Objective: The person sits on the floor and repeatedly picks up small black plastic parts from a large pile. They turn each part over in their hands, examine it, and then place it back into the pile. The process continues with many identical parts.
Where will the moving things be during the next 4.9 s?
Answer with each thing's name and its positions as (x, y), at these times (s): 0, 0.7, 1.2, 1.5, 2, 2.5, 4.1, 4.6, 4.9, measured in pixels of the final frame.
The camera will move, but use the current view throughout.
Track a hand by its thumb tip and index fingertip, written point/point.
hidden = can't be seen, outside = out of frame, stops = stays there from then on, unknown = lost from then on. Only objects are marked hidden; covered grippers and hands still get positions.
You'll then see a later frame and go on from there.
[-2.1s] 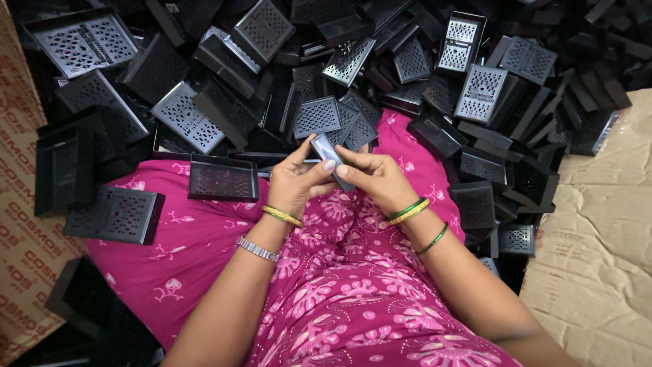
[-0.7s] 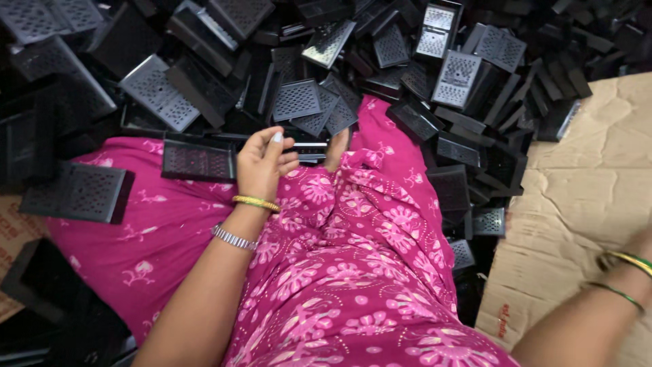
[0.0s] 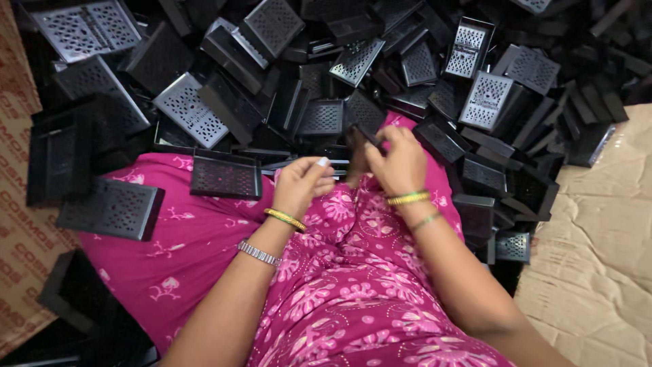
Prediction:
small black perforated case half: (366, 141) (333, 158) (332, 159) (330, 164) (323, 158) (332, 168) hidden hidden hidden
small black perforated case half: (440, 140) (440, 140) (401, 133) (349, 160) (341, 158) (341, 169) hidden hidden hidden
small black perforated case half: (357, 61) (357, 61) (357, 61) (357, 61) (357, 61) (357, 61) (357, 61) (358, 65) (295, 145)
left hand: (325, 155)/(331, 155) (306, 147)/(313, 123) (314, 149)/(321, 131) (319, 152)/(327, 132) (316, 149)/(311, 130) (331, 164)/(327, 138) (319, 162)/(325, 157) (308, 145)/(313, 138) (289, 138)/(289, 123)
right hand: (361, 148)/(370, 140) (360, 179)/(378, 144) (413, 147)/(426, 110) (357, 178)/(355, 149) (357, 175)/(350, 156) (353, 182)/(346, 160) unknown

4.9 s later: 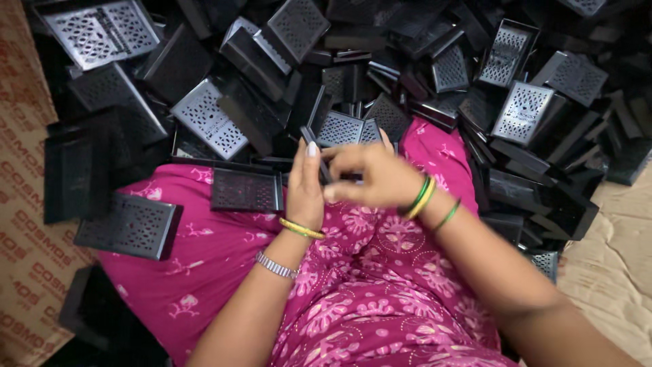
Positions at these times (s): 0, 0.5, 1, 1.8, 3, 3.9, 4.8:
small black perforated case half: (317, 155) (330, 155) (346, 164) (351, 172) hidden hidden hidden
small black perforated case half: hidden (371, 61) (366, 168) (364, 176) hidden hidden hidden
small black perforated case half: (340, 131) (340, 131) (340, 131) (340, 131) (340, 131) (333, 170) (349, 172)
small black perforated case half: (523, 112) (523, 112) (523, 112) (523, 112) (523, 112) (523, 112) (367, 173)
left hand: (313, 151)/(311, 132) (316, 150)/(312, 127) (348, 168)/(334, 134) (358, 182)/(348, 144) (355, 180)/(358, 168) (330, 157)/(341, 144) (353, 173)/(339, 144)
right hand: (334, 180)/(340, 168) (381, 89)/(387, 68) (384, 186)/(378, 165) (369, 191)/(371, 163) unknown

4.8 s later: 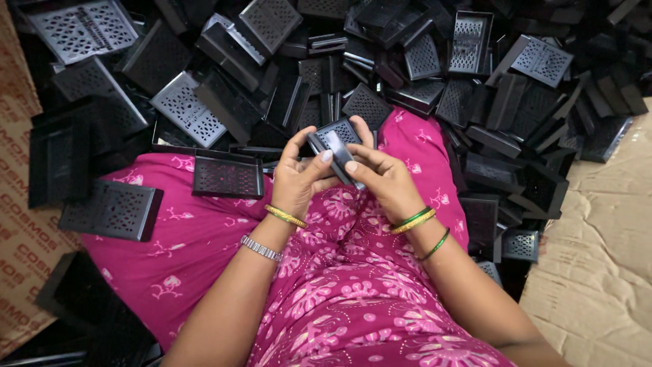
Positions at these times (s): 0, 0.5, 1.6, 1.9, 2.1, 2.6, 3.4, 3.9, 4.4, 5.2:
small black perforated case half: (367, 106) (367, 106) (367, 106) (367, 106) (367, 106) (319, 95) (303, 153) (315, 156) (314, 149) (329, 159)
small black perforated case half: hidden hidden hidden hidden hidden hidden hidden (331, 54) (407, 102) (357, 158)
left hand: (325, 154)/(313, 129) (334, 168)/(328, 136) (327, 168)/(333, 155) (325, 165)/(331, 153) (294, 141)/(286, 126) (291, 137)/(281, 126) (288, 137)/(294, 125) (264, 132)/(293, 114) (297, 136)/(293, 111) (325, 160)/(319, 129)
right hand: (352, 167)/(344, 149) (343, 185)/(342, 156) unknown

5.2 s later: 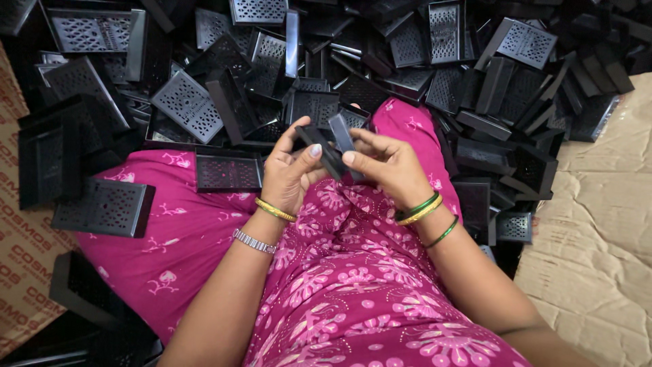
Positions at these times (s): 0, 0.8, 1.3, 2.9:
small black perforated case half: (346, 146) (337, 152) (333, 158) hidden
left hand: (315, 149)/(308, 120) (318, 155)/(308, 126) (324, 162)/(313, 127) (282, 145)/(289, 139)
right hand: (351, 158)/(349, 132) (348, 160)/(341, 142) (342, 165)/(335, 148) (637, 183)/(643, 177)

